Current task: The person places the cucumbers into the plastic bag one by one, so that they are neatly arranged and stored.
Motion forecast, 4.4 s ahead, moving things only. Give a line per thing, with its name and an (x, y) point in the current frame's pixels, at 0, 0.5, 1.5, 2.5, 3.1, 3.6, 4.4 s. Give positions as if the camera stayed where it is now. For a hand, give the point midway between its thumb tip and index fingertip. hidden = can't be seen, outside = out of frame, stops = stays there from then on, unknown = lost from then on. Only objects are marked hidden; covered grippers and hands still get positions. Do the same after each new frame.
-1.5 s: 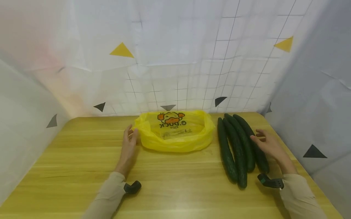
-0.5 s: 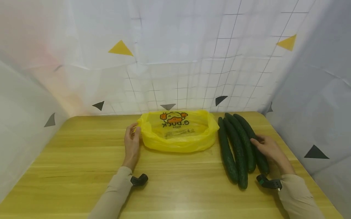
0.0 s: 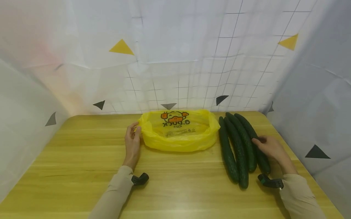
dark green cucumber: (256, 142) (255, 140) (251, 119) (236, 107) (226, 98) (209, 95) (196, 101)
right hand: (259, 138) (262, 136) (264, 116) (249, 109) (238, 104) (228, 101) (213, 108)

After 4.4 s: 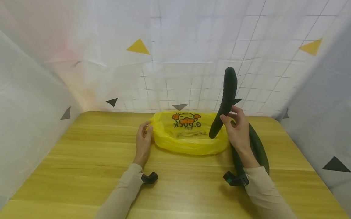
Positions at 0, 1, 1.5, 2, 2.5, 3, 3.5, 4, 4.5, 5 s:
dark green cucumber: (227, 103) (209, 110) (200, 117) (195, 121) (192, 123) (191, 129) (191, 134) (192, 135) stops
right hand: (227, 111) (218, 117) (212, 121) (209, 124) (206, 126) (203, 129) (201, 133) (201, 134) stops

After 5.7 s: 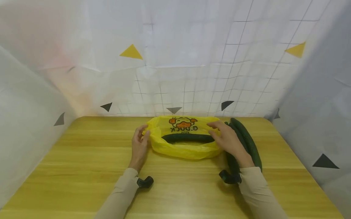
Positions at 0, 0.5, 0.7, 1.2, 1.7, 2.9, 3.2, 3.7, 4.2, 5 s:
dark green cucumber: (252, 145) (252, 145) (252, 145) (252, 145) (252, 145) (252, 146) (253, 145) (255, 143) (255, 139) (257, 129)
right hand: (211, 128) (226, 123) (232, 122) (245, 122) (254, 127) (253, 140) (254, 139) (257, 137) (257, 134) (260, 125)

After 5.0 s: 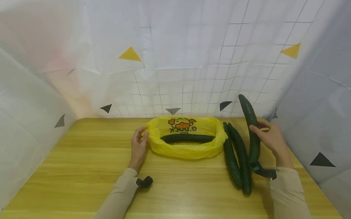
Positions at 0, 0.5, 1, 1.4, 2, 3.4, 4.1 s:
dark green cucumber: (254, 128) (255, 122) (257, 114) (257, 106) (249, 99) (218, 105) (209, 109)
right hand: (257, 124) (261, 119) (263, 113) (259, 108) (252, 104) (223, 109) (215, 113)

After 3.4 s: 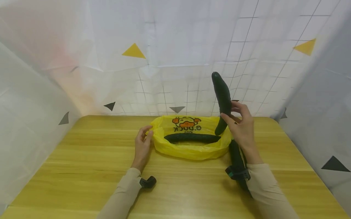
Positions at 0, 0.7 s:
dark green cucumber: (225, 105) (215, 109)
right hand: (230, 109) (221, 113)

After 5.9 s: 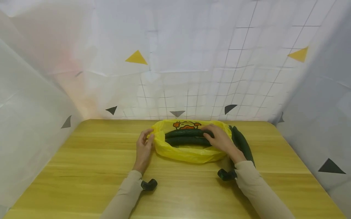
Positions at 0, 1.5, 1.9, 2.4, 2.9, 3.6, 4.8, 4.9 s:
right hand: (206, 132) (235, 129) (245, 129) (250, 137) (249, 148) stops

